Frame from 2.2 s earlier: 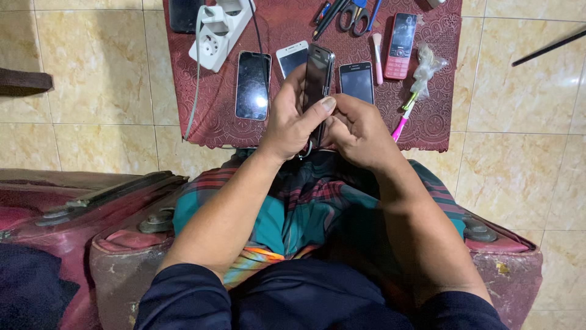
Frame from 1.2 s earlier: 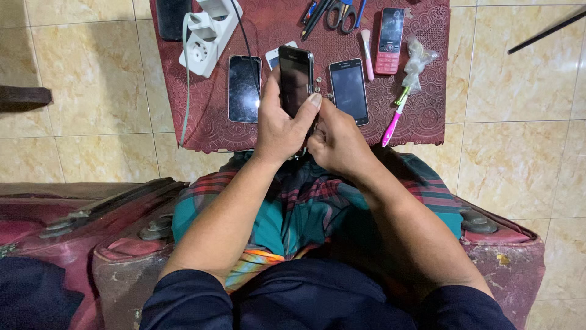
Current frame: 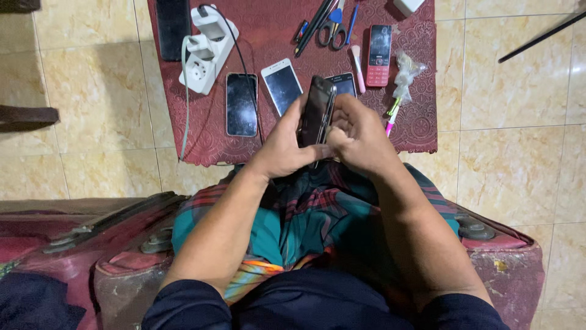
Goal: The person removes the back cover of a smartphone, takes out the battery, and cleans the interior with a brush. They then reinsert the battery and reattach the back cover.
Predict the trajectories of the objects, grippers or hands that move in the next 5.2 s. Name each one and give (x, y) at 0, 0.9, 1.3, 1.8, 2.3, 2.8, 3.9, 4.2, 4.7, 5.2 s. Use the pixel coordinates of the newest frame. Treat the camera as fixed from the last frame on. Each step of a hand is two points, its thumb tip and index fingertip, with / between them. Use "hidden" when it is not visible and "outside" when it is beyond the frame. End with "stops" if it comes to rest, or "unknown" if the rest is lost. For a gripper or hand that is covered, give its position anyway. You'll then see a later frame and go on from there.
Samsung smartphone body with battery: (317, 114) (322, 117) (316, 112) (300, 111) (296, 108) (296, 113) (282, 113) (276, 113) (251, 106) (245, 103)
silver phone back cover: (331, 117) (348, 113) (337, 115) (330, 112) (319, 110) (308, 120) (264, 169) (246, 175) (251, 163) (225, 186)
left hand: (331, 151)/(320, 92) (336, 152)/(315, 92) (323, 144)/(318, 89) (305, 130)/(314, 94) (304, 116)/(311, 106) (306, 119)/(316, 111) (287, 109)/(300, 105) (280, 108)/(295, 106) (248, 99)/(271, 83) (236, 97)/(264, 74)
right hand: (335, 132)/(326, 111) (356, 110)/(342, 91) (353, 111)/(348, 80) (345, 105)/(358, 62) (357, 93)/(376, 52) (372, 86)/(391, 52) (324, 120)/(323, 102) (314, 128)/(310, 106) (308, 143)/(305, 128) (315, 140)/(301, 117)

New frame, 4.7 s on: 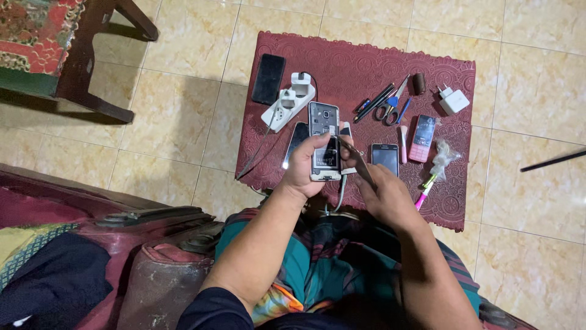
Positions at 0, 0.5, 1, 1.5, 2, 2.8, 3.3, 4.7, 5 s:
Samsung smartphone body with battery: (324, 141) (324, 137) (324, 136) (335, 131) (320, 137) (282, 125) (290, 117) (354, 136) (355, 140)
silver phone back cover: (358, 162) (355, 158) (369, 171) (357, 158) (404, 134) (367, 95) (356, 95) stops
small light pink brush: (403, 144) (403, 144) (403, 144) (403, 144) hidden hidden hidden (414, 140) (425, 125)
left hand: (325, 135)/(343, 129) (321, 130)/(342, 121) (321, 127)/(343, 119) (342, 140)/(350, 129) (315, 125)/(334, 117) (266, 112)/(289, 99) (262, 106)/(300, 91) (336, 114)/(372, 119) (331, 116)/(372, 125)
right hand: (358, 182)/(357, 170) (370, 179)/(358, 160) (369, 190)/(365, 164) (364, 187)/(364, 162) (429, 147)/(391, 142) (378, 100)/(372, 104) (405, 120)/(403, 127) (418, 142)/(422, 145) (430, 129)/(429, 130)

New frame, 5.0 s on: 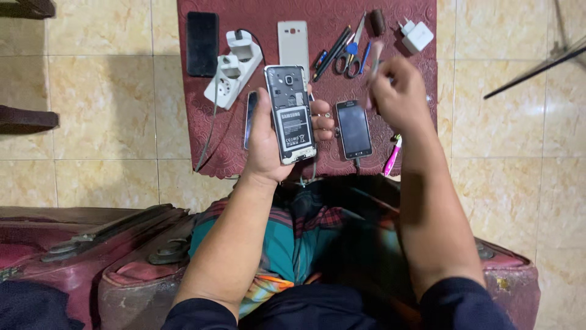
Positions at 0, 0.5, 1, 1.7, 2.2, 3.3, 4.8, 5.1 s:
Samsung smartphone body with battery: (291, 115) (302, 119) (302, 120) (314, 130) (312, 131) (302, 116) (318, 129) (319, 139)
small light pink brush: (374, 72) (358, 93) (339, 118) (346, 110) (348, 130) (316, 150) (329, 147) (337, 134)
left hand: (256, 90)/(308, 91) (279, 96)/(317, 99) (278, 96)/(321, 102) (305, 102)/(342, 130) (296, 104)/(336, 116) (279, 91)/(317, 98) (298, 106)/(327, 111) (305, 108)/(340, 120)
right hand: (378, 77)/(377, 79) (339, 148)/(325, 144) (347, 124)/(338, 111) (358, 122)/(346, 111) (360, 143)/(342, 129) (327, 150)/(316, 142) (333, 142)/(323, 132) (348, 124)/(337, 114)

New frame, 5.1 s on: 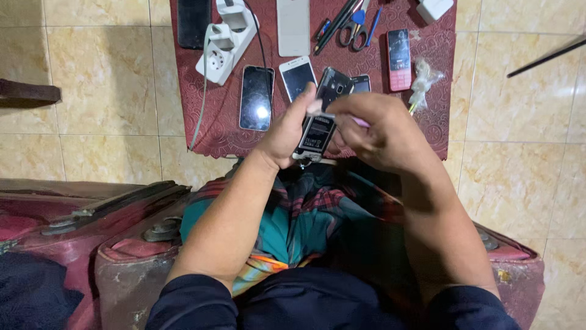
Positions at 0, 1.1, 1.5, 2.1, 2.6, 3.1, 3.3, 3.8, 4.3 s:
Samsung smartphone body with battery: (321, 119) (314, 107) (304, 98) (305, 96) (313, 102) (318, 113) (323, 116) (319, 108) (316, 106)
small light pink brush: (339, 114) (373, 80) (352, 100) (344, 110) (330, 111) (338, 100) (379, 74) (372, 80) (331, 141)
left hand: (307, 84)/(346, 99) (293, 76)/(341, 95) (278, 67)/(326, 77) (277, 67)/(324, 77) (293, 71)/(339, 96) (300, 78)/(342, 104) (303, 84)/(345, 103) (296, 81)/(339, 106) (299, 76)/(336, 100)
right hand: (353, 103)/(341, 92) (379, 93)/(366, 81) (347, 124)/(332, 108) (354, 119)/(333, 110) (333, 112)/(327, 101) (350, 99)/(344, 88) (377, 74)/(373, 66) (382, 87)/(375, 75) (331, 140)/(314, 130)

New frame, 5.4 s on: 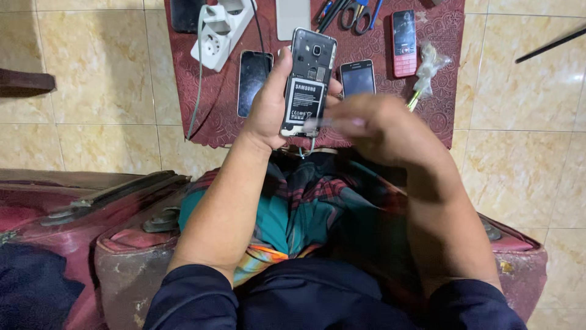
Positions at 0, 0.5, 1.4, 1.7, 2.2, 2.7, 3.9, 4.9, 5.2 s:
Samsung smartphone body with battery: (309, 83) (303, 76) (325, 60) (292, 68) (293, 89) (322, 112) (314, 104) (305, 96) (294, 85)
small light pink brush: (335, 123) (353, 87) (403, 50) (362, 76) (379, 67) (341, 104) (346, 102) (333, 95) (302, 154)
left hand: (281, 50)/(328, 72) (270, 42)/(327, 65) (259, 43)/(320, 53) (212, 44)/(279, 15) (245, 46)/(311, 38) (304, 69)/(342, 77) (283, 52)/(334, 63) (269, 48)/(320, 55) (252, 40)/(310, 50)
right hand: (347, 116)/(332, 105) (367, 98)/(358, 88) (379, 57)/(379, 66) (344, 86)/(346, 96) (376, 83)/(369, 72) (341, 109)/(342, 92) (359, 114)/(345, 105) (339, 109)/(334, 104) (314, 151)/(307, 144)

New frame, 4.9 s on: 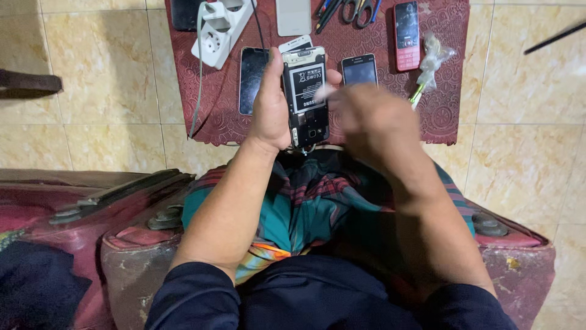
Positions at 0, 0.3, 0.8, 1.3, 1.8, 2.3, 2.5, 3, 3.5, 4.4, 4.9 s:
Samsung smartphone body with battery: (307, 97) (296, 86) (289, 82) (288, 85) (312, 103) (322, 114) (322, 116) (316, 109) (315, 113) (332, 125) (288, 73)
small light pink brush: (335, 95) (305, 155) (350, 96) (330, 130) (351, 87) (354, 75) (330, 108) (323, 124) (354, 85) (380, 85) (349, 74)
left hand: (270, 49)/(321, 55) (253, 42)/(311, 50) (239, 40)/(302, 41) (239, 43)/(303, 46) (277, 57)/(328, 64) (300, 67)/(343, 86) (304, 66)/(346, 81) (293, 61)/(337, 86) (290, 65)/(336, 86) (292, 65)/(355, 98) (210, 71)/(250, 32)
right hand: (341, 110)/(336, 104) (317, 152)/(310, 145) (355, 105)/(347, 104) (341, 134)/(329, 121) (359, 93)/(357, 88) (355, 86)/(350, 76) (341, 111)/(336, 95) (332, 126)/(325, 113) (354, 99)/(353, 98) (364, 103)/(367, 105) (335, 80)/(331, 86)

